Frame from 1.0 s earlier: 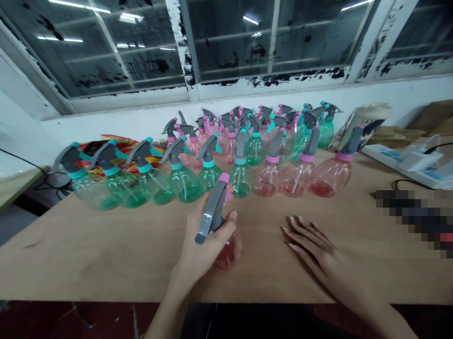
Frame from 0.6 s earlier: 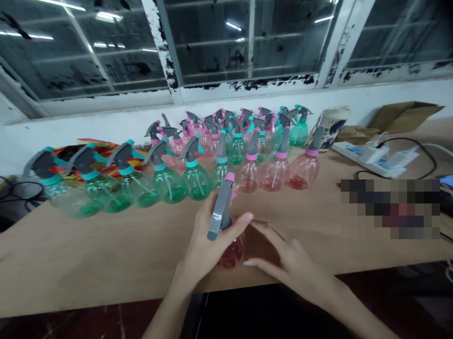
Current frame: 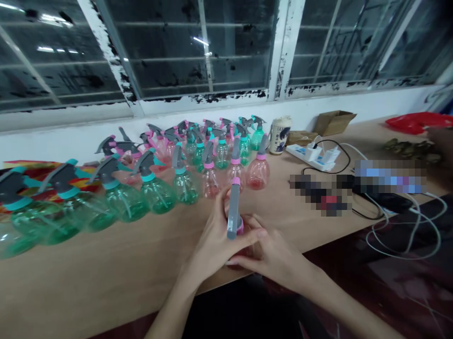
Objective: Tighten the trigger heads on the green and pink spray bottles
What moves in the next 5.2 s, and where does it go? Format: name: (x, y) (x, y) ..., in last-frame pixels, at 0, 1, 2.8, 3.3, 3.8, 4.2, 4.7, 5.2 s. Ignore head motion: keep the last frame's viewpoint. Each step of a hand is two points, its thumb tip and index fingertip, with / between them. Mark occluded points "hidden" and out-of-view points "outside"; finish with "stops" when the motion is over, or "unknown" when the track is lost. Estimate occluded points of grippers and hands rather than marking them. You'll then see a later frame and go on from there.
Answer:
pink spray bottle: (237, 231) (285, 165) hidden hidden (262, 177) stops
green spray bottle: (13, 235) hidden (14, 244) outside (72, 282) (122, 255) (131, 253) (133, 254)
right hand: (230, 260)/(232, 227) (288, 176)/(291, 163) unknown

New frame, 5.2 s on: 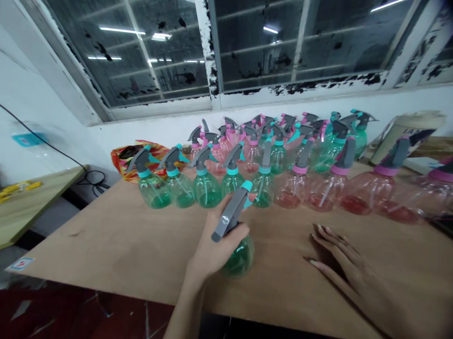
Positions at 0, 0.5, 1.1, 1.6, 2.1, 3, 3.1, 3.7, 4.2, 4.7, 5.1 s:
left hand: (242, 223)/(251, 208) (248, 215)/(248, 210) (246, 221)/(247, 200) (249, 222)/(249, 195) (249, 223)/(253, 202) (250, 223)/(251, 199) (250, 222)/(249, 200) (249, 224)/(252, 205) (249, 226)/(254, 206) (251, 224)/(251, 200) (251, 221)/(251, 202)

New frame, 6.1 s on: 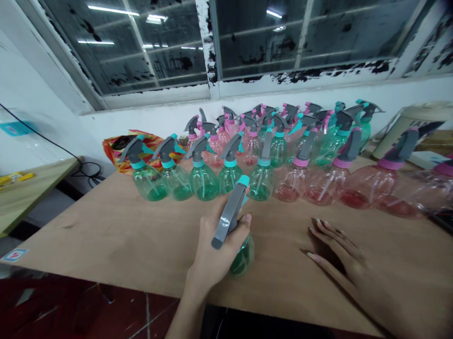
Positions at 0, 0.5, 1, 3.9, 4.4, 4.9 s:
green spray bottle: (238, 244) (238, 244) (237, 242) (116, 183) stops
green spray bottle: (147, 179) (147, 179) (147, 179) (140, 184) (130, 210) (210, 244)
left hand: (245, 215)/(246, 197) (253, 215)/(251, 199) (257, 216)/(252, 202) (154, 186)/(139, 182) (148, 213)/(135, 208) (223, 254)/(197, 239)

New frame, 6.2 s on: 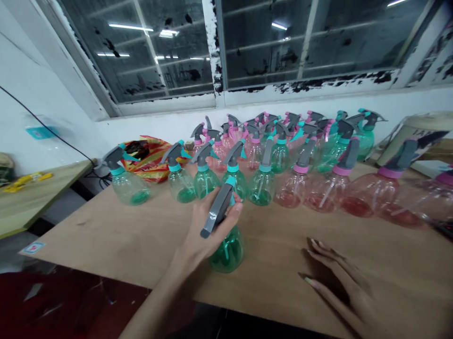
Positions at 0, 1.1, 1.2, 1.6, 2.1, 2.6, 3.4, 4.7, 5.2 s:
left hand: (238, 205)/(237, 203) (237, 217)/(238, 194) (237, 218)/(238, 194) (233, 216)/(242, 200) stops
right hand: (319, 287)/(310, 253) (320, 298)/(305, 264) (322, 297)/(308, 259) (317, 290)/(307, 255) (318, 297)/(302, 264) (317, 291)/(307, 258) (306, 267)/(306, 232) stops

